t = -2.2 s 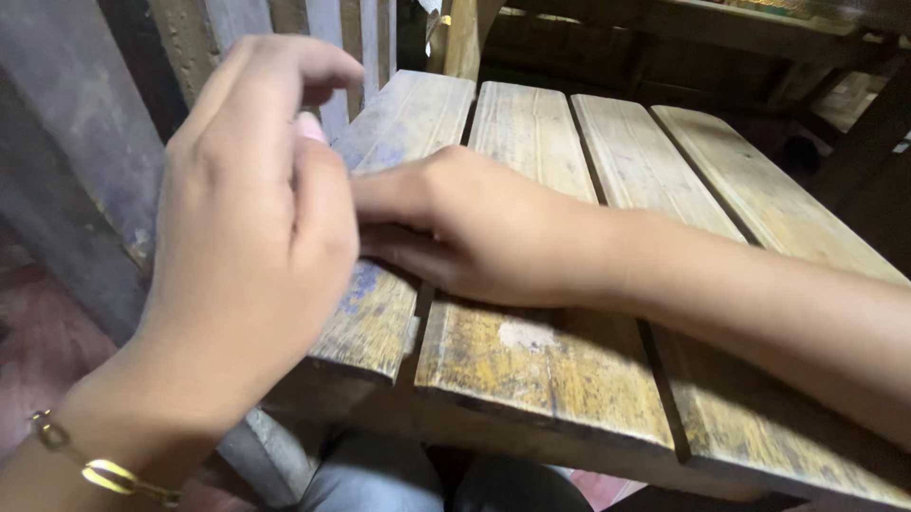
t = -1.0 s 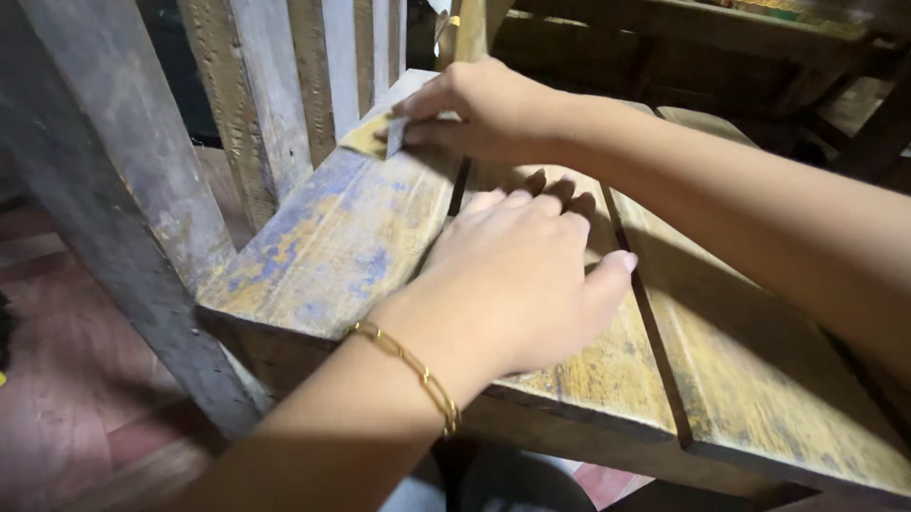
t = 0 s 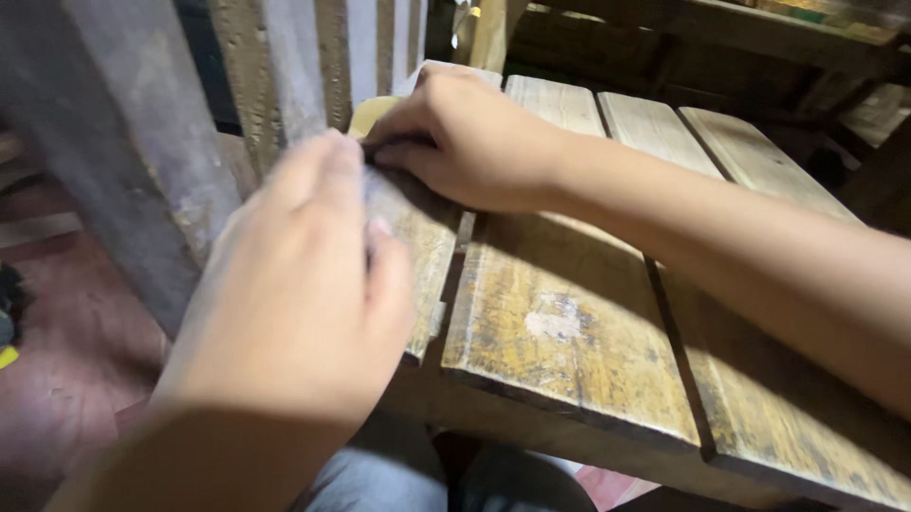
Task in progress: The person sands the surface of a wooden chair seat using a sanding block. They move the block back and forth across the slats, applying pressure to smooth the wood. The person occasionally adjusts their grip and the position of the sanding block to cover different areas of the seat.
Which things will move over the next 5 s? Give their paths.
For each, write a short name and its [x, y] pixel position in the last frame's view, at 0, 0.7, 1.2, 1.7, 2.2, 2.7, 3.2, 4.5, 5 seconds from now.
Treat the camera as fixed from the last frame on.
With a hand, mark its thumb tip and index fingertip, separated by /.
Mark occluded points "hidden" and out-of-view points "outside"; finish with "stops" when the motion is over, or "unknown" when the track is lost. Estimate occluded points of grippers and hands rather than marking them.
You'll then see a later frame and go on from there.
yellow and gray sandpaper sheet: [370, 125] [377, 146] [359, 129] [354, 124] [369, 148] [374, 142] [362, 129] [475, 108] [486, 141]
left hand: [378, 229]/[352, 179] [415, 238]/[379, 269] [423, 208]/[378, 249] [432, 216]/[377, 232] [454, 256]/[394, 265] [431, 238]/[373, 257] [451, 235]/[384, 206] [432, 182]/[388, 144] [424, 181]/[392, 168]
right hand: [379, 160]/[364, 147] [411, 195]/[388, 180] [381, 171]/[363, 159] [378, 157]/[360, 145] [411, 191]/[378, 176] [413, 197]/[390, 182] [381, 170]/[365, 153] [495, 121]/[482, 105] [504, 149]/[480, 131]

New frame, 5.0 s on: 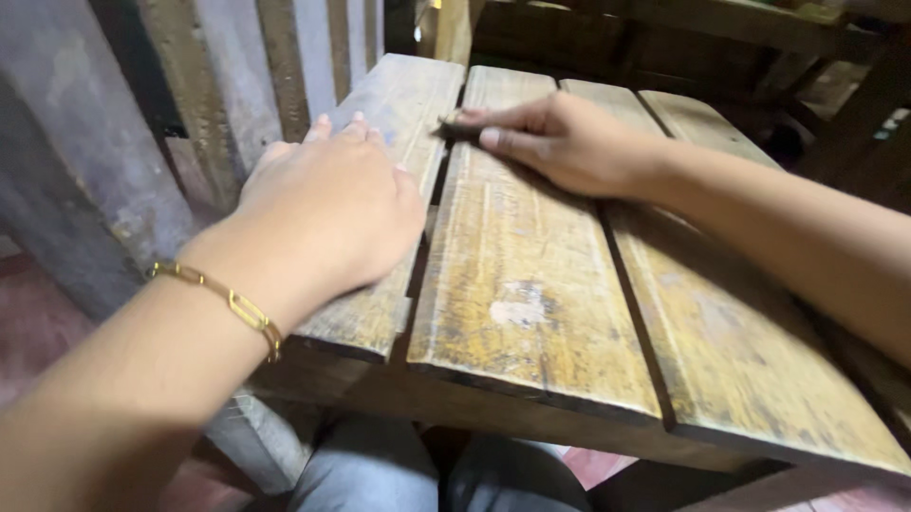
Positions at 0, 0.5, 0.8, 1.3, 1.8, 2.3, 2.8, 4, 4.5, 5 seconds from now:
yellow and gray sandpaper sheet: [461, 129] [485, 85] [491, 66] [448, 277] [429, 307] [408, 261] [431, 216] [454, 156] [455, 237] [485, 125]
left hand: [397, 172]/[364, 160] [544, 200]/[493, 147] [485, 189]/[451, 149] [362, 59]/[374, 67] [343, 42]/[350, 60] [368, 62]/[372, 72] [388, 56]/[388, 82] [369, 65]/[378, 92] [374, 68]/[378, 93] [387, 81]/[389, 103]
right hand: [480, 137]/[455, 119] [501, 89]/[494, 78] [499, 76]/[492, 68] [541, 329]/[459, 256] [522, 366]/[424, 271] [455, 288]/[406, 222] [470, 234]/[436, 186] [488, 173]/[454, 144] [506, 261]/[443, 242] [505, 125]/[493, 111]

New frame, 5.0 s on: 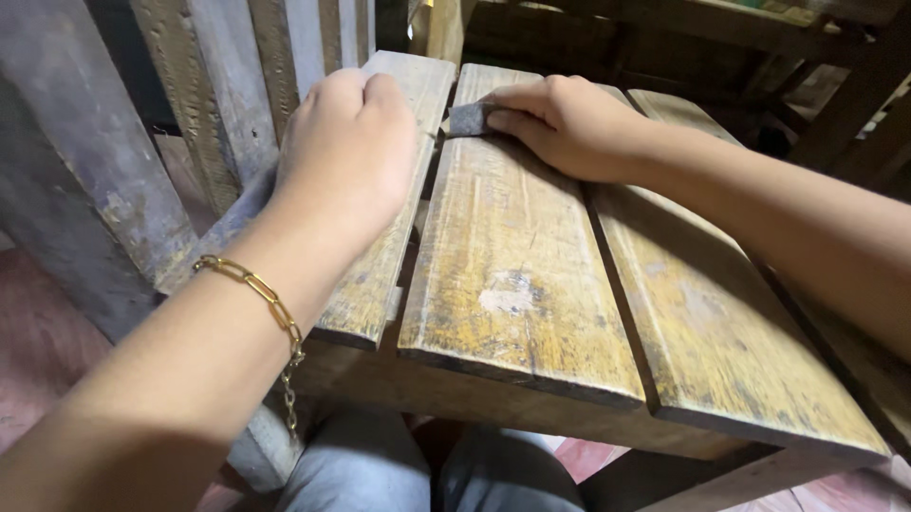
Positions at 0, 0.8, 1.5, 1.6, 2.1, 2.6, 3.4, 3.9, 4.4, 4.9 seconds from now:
yellow and gray sandpaper sheet: [470, 119] [542, 101] [608, 261] [649, 291] [577, 101] [556, 120] [500, 82] [414, 79] [400, 62] [375, 68]
left hand: [370, 75]/[374, 98] [501, 110]/[491, 120] [542, 156]/[510, 141] [541, 154]/[509, 141] [543, 149]/[512, 146] [525, 157]/[493, 141] [487, 164]/[468, 157] [412, 152]/[389, 158] [384, 157]/[374, 153] [375, 152]/[342, 203]
right hand: [489, 119]/[477, 106] [545, 115]/[534, 103] [643, 321]/[593, 256] [671, 363]/[617, 281] [594, 112]/[594, 114] [580, 137]/[559, 119] [511, 90]/[511, 91] [440, 92]/[433, 84] [415, 71]/[420, 73] [401, 77]/[394, 77]

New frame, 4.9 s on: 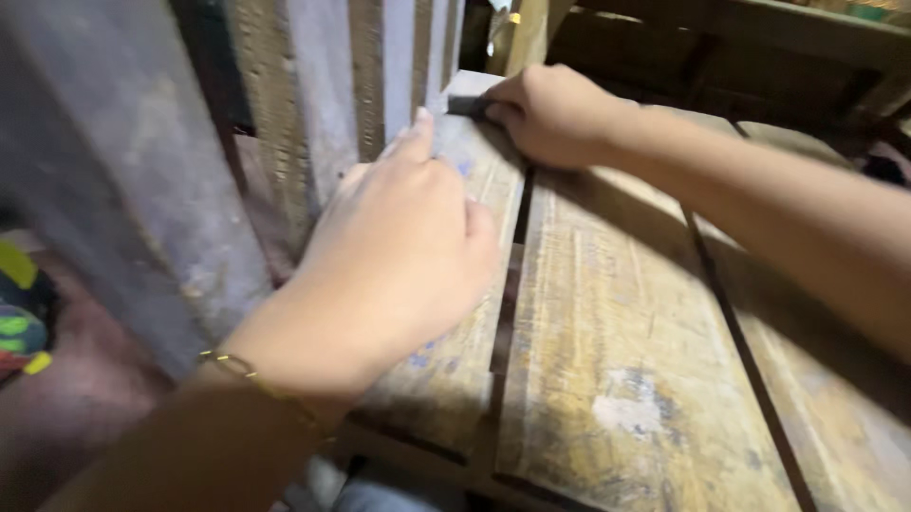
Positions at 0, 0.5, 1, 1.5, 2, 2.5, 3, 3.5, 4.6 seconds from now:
yellow and gray sandpaper sheet: [465, 104] [457, 134] [473, 154] [460, 105] [467, 211] [512, 160] [614, 249] [602, 158] [606, 324]
left hand: [469, 206]/[426, 254] [469, 200]/[436, 203] [475, 199]/[434, 121] [458, 197]/[432, 178] [449, 119]/[449, 129] [476, 192]/[451, 209] [482, 217]/[455, 206] [489, 199]/[461, 200] [570, 340]/[565, 339]
right hand: [492, 115]/[483, 113] [491, 146]/[491, 148] [506, 163]/[499, 164] [480, 114]/[477, 118] [489, 230]/[454, 208] [543, 183]/[514, 153] [671, 290]/[626, 224] [633, 173]/[612, 147] [636, 408]/[613, 347]

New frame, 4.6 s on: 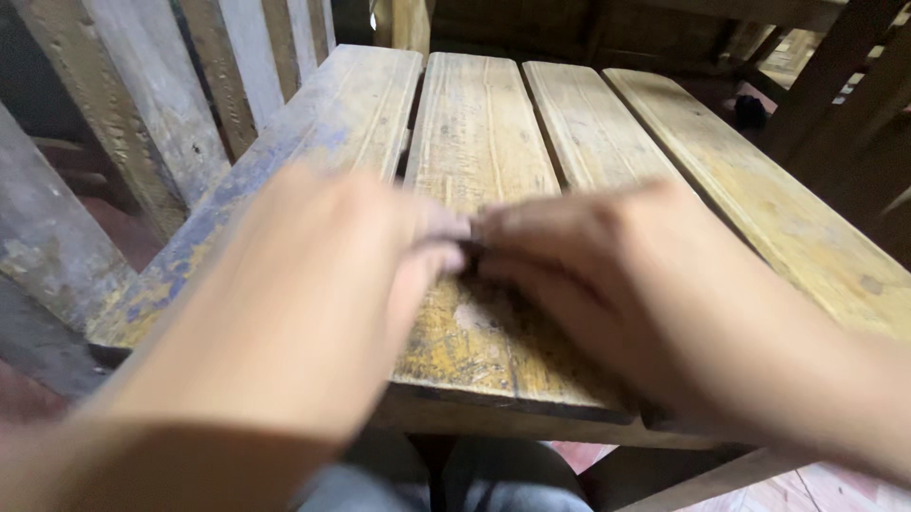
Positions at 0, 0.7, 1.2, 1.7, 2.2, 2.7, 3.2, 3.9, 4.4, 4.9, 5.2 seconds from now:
yellow and gray sandpaper sheet: [471, 242] [468, 319] [509, 321] [314, 321] [569, 304] [565, 341] [412, 348] [441, 200] [437, 326] [464, 207] [481, 266]
left hand: [443, 263]/[446, 267] [351, 460]/[417, 394] [401, 460]/[444, 387] [156, 414]/[221, 325] [522, 375]/[527, 308] [496, 447]/[520, 355] [137, 299]/[297, 288] [413, 223]/[428, 218] [364, 430]/[405, 379] [453, 204]/[450, 204] [431, 318]/[449, 297]
right hand: [496, 305]/[478, 260] [494, 404]/[444, 325] [530, 427]/[483, 330] [288, 393]/[271, 311] [628, 365]/[583, 308] [599, 352]/[571, 301] [452, 413]/[404, 356] [473, 232]/[451, 216] [475, 459]/[442, 342] [491, 231]/[477, 201] [536, 322]/[509, 271]

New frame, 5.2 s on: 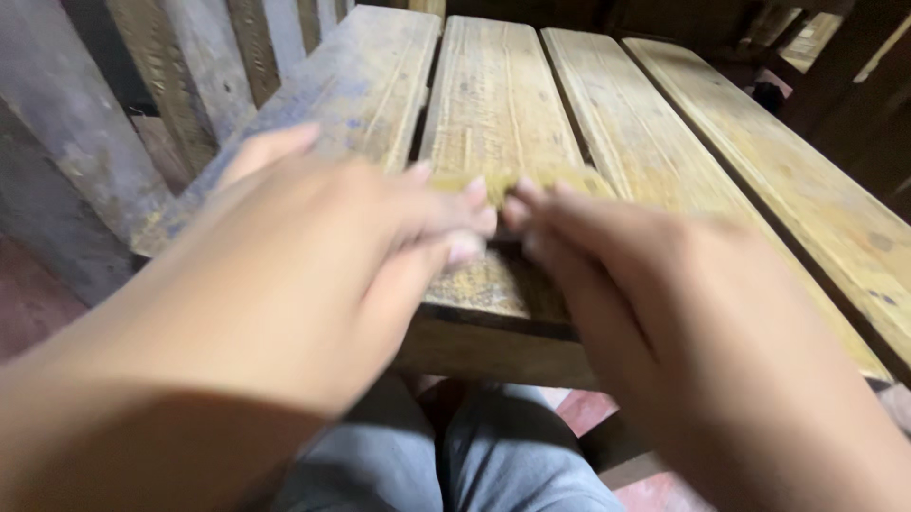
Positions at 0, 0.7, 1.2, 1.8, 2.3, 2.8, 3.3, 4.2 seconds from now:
yellow and gray sandpaper sheet: [495, 203] [514, 170] [494, 218] [490, 178] [413, 254] [386, 204] [371, 238] [381, 195]
left hand: [445, 253]/[461, 238] [467, 174]/[473, 182] [436, 260]/[456, 233] [466, 176]/[467, 168] [367, 304]/[406, 255] [353, 195]/[361, 179] [334, 340]/[359, 272] [393, 248]/[388, 252]
right hand: [549, 257]/[523, 210] [588, 211]/[555, 187] [577, 289]/[533, 226] [536, 214]/[518, 192] [475, 303]/[435, 248] [437, 218]/[421, 195] [458, 282]/[396, 239] [459, 207]/[407, 200]

